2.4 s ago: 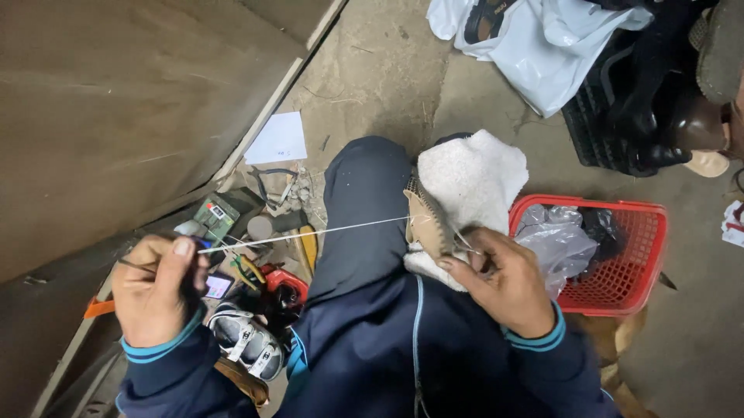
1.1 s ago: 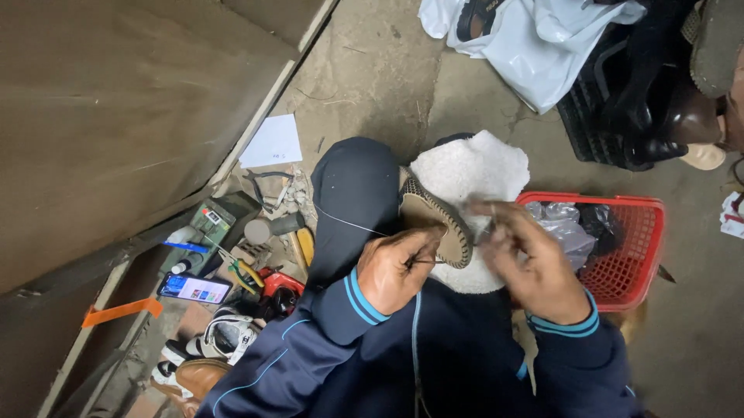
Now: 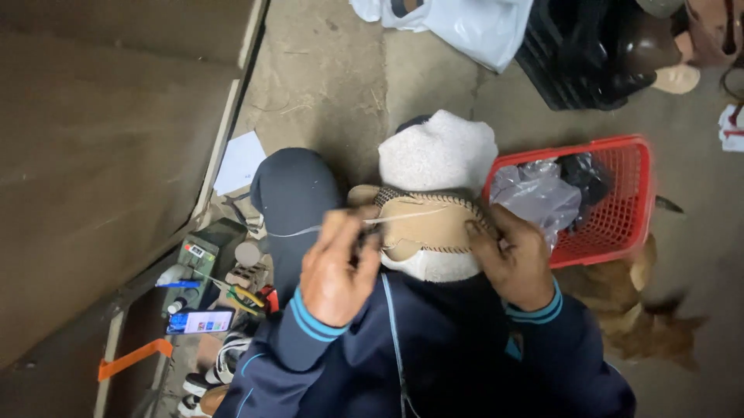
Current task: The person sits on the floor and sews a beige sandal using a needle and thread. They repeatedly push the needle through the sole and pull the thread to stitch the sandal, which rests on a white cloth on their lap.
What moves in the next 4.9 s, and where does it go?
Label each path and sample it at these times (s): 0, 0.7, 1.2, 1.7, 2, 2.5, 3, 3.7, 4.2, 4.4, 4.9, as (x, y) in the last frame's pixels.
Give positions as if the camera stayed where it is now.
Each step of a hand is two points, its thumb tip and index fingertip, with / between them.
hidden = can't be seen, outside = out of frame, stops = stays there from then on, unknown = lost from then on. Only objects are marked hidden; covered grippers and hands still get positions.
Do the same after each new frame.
beige sandal: (423, 223) (422, 213) (418, 205) (419, 205) (415, 207) (388, 207) (390, 210) (359, 224) stops
sewing awl needle: (370, 232) (450, 220) (469, 208) (471, 205) (436, 217) (399, 211) (380, 213) (356, 216) stops
white thread: (384, 219) (412, 183) (412, 183) (412, 183) (412, 183) (412, 183) hidden hidden (424, 238) (421, 237) (373, 227)
left hand: (374, 235)/(377, 214) (426, 252)/(440, 226) (444, 240)/(458, 213) (444, 237)/(459, 209) (401, 249)/(425, 219) (366, 232)/(396, 218) (379, 224)/(406, 212) (335, 226)/(342, 221) (336, 224)/(344, 227) (334, 232)/(341, 224) (338, 229)/(344, 230)
right hand: (473, 226)/(484, 239) (471, 230)/(456, 217) (473, 231)/(472, 238) (470, 228)/(460, 213) (444, 235)/(458, 236) (396, 232)/(411, 227) (391, 231)/(415, 230) (376, 223)/(374, 208) (420, 241)/(408, 246) (471, 180)/(478, 179) (380, 225)/(376, 220)

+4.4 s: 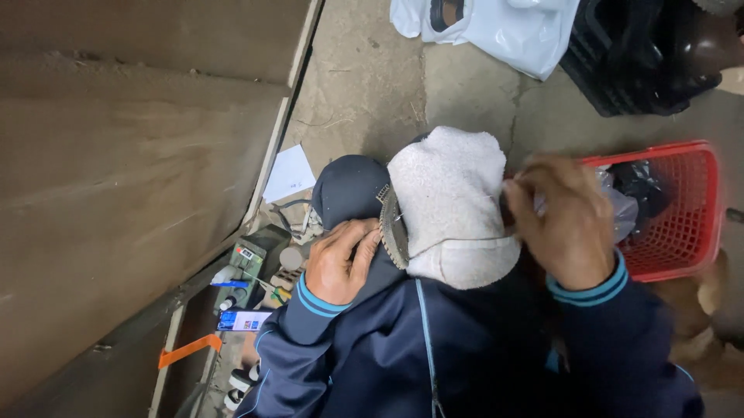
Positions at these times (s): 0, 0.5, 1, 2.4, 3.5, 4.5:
beige sandal: (392, 228) (395, 229) (397, 230) (397, 228) (410, 224) (422, 224)
sewing awl needle: (394, 219) (396, 221) (400, 220) (365, 241) (384, 234) (406, 224)
white thread: (459, 240) (412, 227) (413, 225) (352, 250) (370, 242) (334, 238)
left hand: (374, 235)/(380, 228) (378, 232)/(384, 233) (380, 231)/(386, 233) (359, 249)/(343, 271) (390, 235)/(389, 232) (413, 226)/(413, 222)
right hand: (511, 185)/(519, 184) (418, 228)/(415, 223) (420, 221)/(406, 210) (459, 294)/(445, 301) (423, 253)/(437, 237) (442, 245)/(451, 221)

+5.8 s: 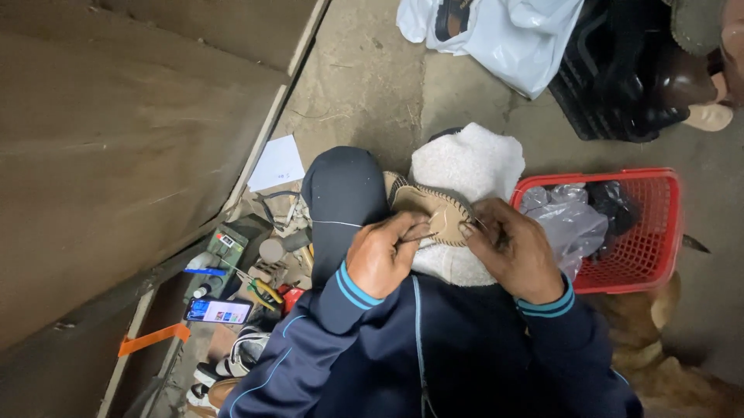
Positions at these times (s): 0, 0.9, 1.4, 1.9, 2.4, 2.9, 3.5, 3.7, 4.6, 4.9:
beige sandal: (430, 211) (433, 209) (436, 208) (436, 207) (467, 225) (468, 222) (470, 220) (470, 224) (436, 208) (434, 207)
sewing awl needle: (421, 237) (434, 247) (441, 243) (440, 239) (477, 206) (518, 211) (519, 209) (513, 212) hidden hidden
white thread: (343, 224) (356, 222) (359, 223) (355, 223) (379, 211) stops
left hand: (421, 231)/(429, 221) (430, 242)/(451, 219) (445, 228)/(459, 217) (444, 231)/(458, 217) (460, 237)/(475, 206) (491, 240)/(511, 219) (493, 236)/(512, 217) (486, 241)/(507, 221) (430, 215)/(453, 205) (431, 210)/(456, 199)
right hand: (462, 232)/(473, 214) (491, 237)/(489, 210) (471, 242)/(478, 216) (468, 233)/(484, 238) (506, 222)/(497, 222) (514, 219)/(498, 224) (515, 218)/(501, 229) (510, 226)/(507, 239) (443, 217)/(461, 215) (442, 213)/(458, 213)

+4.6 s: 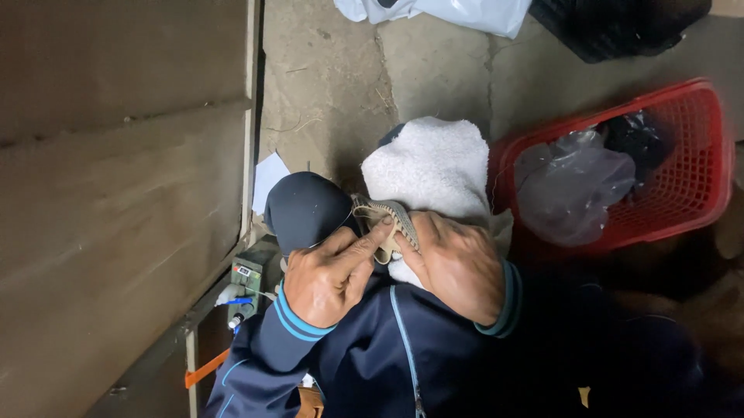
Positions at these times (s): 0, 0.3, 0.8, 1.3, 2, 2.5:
beige sandal: (391, 223) (389, 223) (351, 256) (350, 257) (345, 255) (340, 258)
sewing awl needle: hidden hidden (347, 242) (348, 242) (345, 246) (313, 251)
white thread: (360, 209) (360, 209) (426, 258) (355, 254) (357, 251) (327, 250)
left hand: (365, 249)/(389, 231) (370, 240)/(393, 222) (321, 263)/(333, 252) (329, 258)/(336, 253) (332, 257)/(340, 253) (319, 257)/(301, 276)
right hand: (393, 236)/(415, 227) (391, 233)/(412, 226) (450, 202)/(461, 196) (365, 257)/(360, 253) (373, 263)/(348, 229) (373, 247)/(359, 226)

